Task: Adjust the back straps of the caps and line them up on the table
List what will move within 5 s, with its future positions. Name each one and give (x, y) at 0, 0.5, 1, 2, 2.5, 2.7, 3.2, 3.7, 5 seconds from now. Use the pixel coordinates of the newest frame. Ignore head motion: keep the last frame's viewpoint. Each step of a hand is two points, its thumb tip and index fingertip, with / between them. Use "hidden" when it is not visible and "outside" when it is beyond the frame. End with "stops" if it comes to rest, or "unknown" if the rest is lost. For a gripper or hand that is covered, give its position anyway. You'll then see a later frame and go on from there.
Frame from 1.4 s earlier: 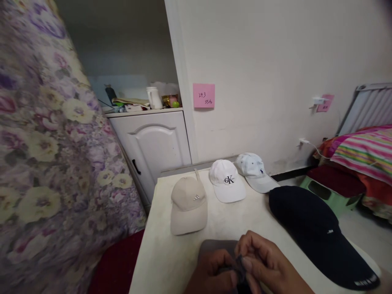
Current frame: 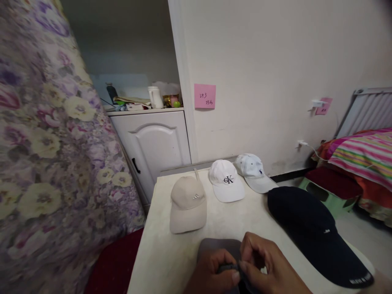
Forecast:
left hand: (240, 278)/(236, 276) (240, 278)/(235, 277) (240, 278)/(236, 273) (240, 277)/(234, 270) (237, 272)/(237, 262) (239, 274)/(235, 263) (242, 275)/(238, 267) stops
right hand: (239, 265)/(251, 269) (241, 266)/(250, 273) (238, 262)/(246, 271) (251, 257)/(250, 259) (237, 255)/(245, 259) (237, 257)/(244, 260) (239, 264)/(244, 265) (242, 270)/(245, 274) (243, 271)/(242, 269)

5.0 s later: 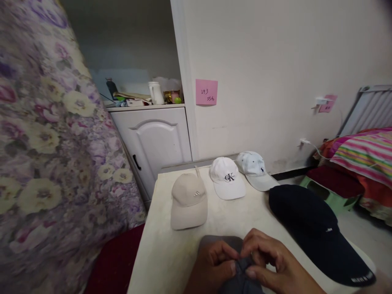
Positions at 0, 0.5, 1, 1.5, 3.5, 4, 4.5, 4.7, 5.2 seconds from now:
gray "Always" baseball cap: (240, 277) (239, 278) (237, 275) (236, 277) (237, 283) (235, 281) (237, 281) (242, 281) (245, 287)
left hand: (243, 270)/(238, 265) (242, 270)/(237, 264) (240, 270)/(237, 266) (231, 275)/(225, 261) unknown
right hand: (245, 269)/(244, 267) (244, 275)/(239, 269) (238, 291)/(227, 254) (236, 293)/(234, 272) outside (248, 283)/(253, 284) (248, 277)/(253, 282) (252, 278)/(254, 278) (250, 281)/(254, 284)

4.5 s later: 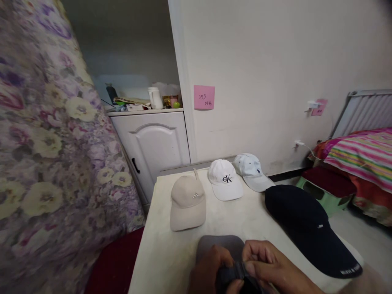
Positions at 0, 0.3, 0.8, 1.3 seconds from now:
gray "Always" baseball cap: (234, 274) (238, 274) (241, 279) (238, 286)
left hand: (234, 286)/(228, 275) (239, 289)/(231, 275) (241, 283)/(233, 277) (232, 259)/(238, 280)

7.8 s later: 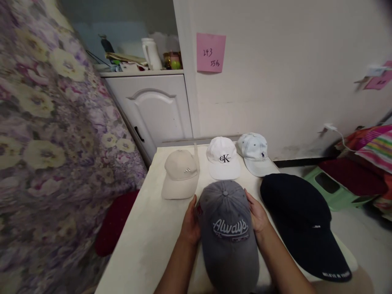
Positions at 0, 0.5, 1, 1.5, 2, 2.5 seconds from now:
gray "Always" baseball cap: (228, 230) (229, 238) (228, 232) (230, 215) (230, 215) (234, 220)
left hand: (200, 196)/(212, 192) (205, 215)/(209, 210) (200, 200)/(203, 200) (212, 184)/(215, 182) (209, 191)/(208, 187) (208, 198)/(209, 193)
right hand: (240, 192)/(234, 194) (248, 210)/(245, 209) (239, 198)/(237, 196) (239, 186)/(238, 180) (240, 186)/(238, 183) (249, 187)/(243, 187)

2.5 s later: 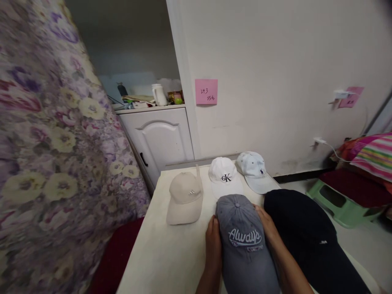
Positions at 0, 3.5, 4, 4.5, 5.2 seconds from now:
gray "Always" baseball cap: (244, 241) (231, 243) stops
beige baseball cap: (185, 197) (169, 236) (160, 253) (162, 260) (147, 272)
right hand: (255, 205)/(249, 205) (187, 243)/(172, 247) unknown

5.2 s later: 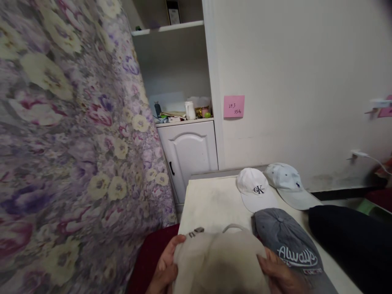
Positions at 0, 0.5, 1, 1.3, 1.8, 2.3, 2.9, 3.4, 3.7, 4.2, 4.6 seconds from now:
beige baseball cap: (220, 265) (232, 260) (230, 254) (221, 233) (229, 270) (241, 288) (244, 290) (239, 284) (236, 283) (236, 283) (234, 279)
left hand: (179, 264)/(182, 238) (199, 261)/(204, 234) (208, 244)/(213, 222) (191, 213)/(193, 197) (199, 257)/(208, 247) outside/(234, 265) (240, 289)/(240, 286) (238, 287)/(240, 290) outside (230, 284)/(231, 283) (226, 271)/(226, 274)

